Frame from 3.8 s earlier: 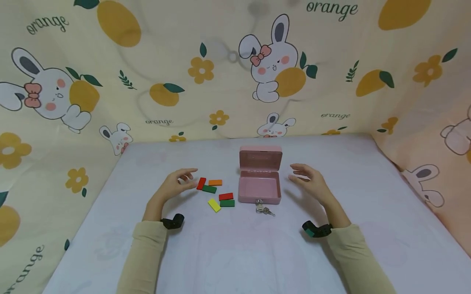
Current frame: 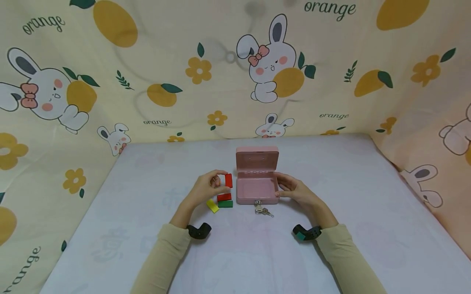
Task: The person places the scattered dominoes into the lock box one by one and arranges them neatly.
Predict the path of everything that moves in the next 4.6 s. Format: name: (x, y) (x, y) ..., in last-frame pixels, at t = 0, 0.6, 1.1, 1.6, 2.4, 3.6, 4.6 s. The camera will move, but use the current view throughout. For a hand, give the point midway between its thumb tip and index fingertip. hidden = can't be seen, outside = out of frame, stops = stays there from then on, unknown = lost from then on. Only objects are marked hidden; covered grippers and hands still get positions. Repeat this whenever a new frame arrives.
red domino: (229, 180) (236, 180) (243, 181) (251, 180) (262, 184) (269, 184) (273, 186)
left hand: (234, 182) (242, 181) (249, 181) (256, 182) (268, 185) (275, 185) (277, 186)

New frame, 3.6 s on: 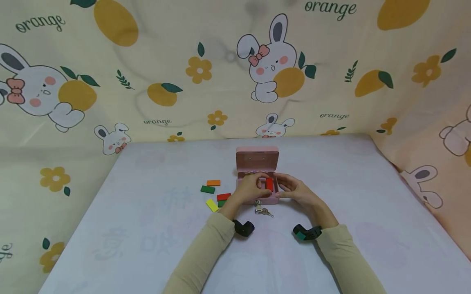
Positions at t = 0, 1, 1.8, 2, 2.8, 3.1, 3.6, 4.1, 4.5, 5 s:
left hand: (275, 185) (277, 186) (276, 185) (275, 185) (263, 185) (256, 186) (242, 185) (232, 188) (223, 188) (218, 196)

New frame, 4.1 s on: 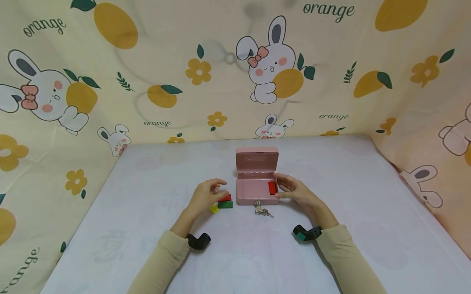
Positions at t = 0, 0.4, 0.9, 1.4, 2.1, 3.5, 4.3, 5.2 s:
yellow domino: (214, 209) (214, 209) (214, 209) (214, 209) (211, 206) (215, 202) (222, 196) (230, 192)
left hand: (232, 189) (223, 189) (217, 198) (216, 205) (217, 207) (219, 202) (226, 197) (234, 192)

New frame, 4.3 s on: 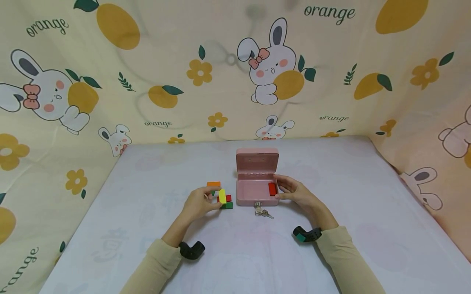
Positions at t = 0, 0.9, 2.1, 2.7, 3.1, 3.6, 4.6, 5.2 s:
yellow domino: (222, 196) (231, 192) (246, 188) (252, 187) (254, 187) (257, 183) (265, 183) (268, 185)
left hand: (226, 197) (234, 193) (250, 189) (256, 187) (258, 187) (260, 184) (269, 184) (271, 186)

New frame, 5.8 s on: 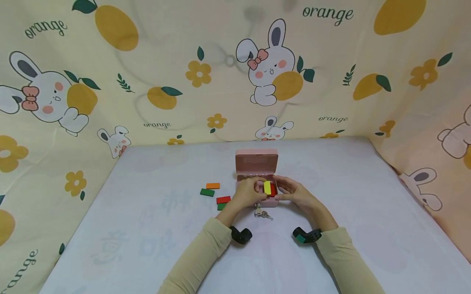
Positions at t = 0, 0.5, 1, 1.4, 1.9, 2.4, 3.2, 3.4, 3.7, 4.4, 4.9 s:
left hand: (271, 188) (270, 189) (270, 190) (270, 190) (270, 190) (271, 187) (264, 188) (261, 189) (257, 189) (242, 188) (233, 188)

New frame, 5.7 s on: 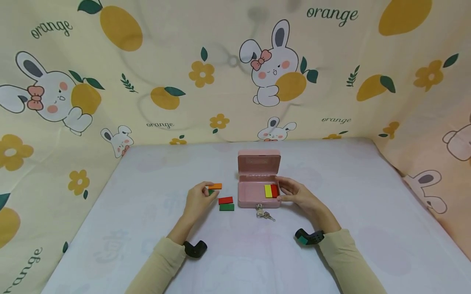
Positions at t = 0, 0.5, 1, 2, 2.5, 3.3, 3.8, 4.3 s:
green domino: (211, 192) (211, 192) (211, 192) (211, 192) (208, 191) (209, 188) (212, 186) (219, 183)
left hand: (221, 189) (214, 191) (210, 194) (215, 193) (211, 193) (211, 190) (215, 189) (223, 187)

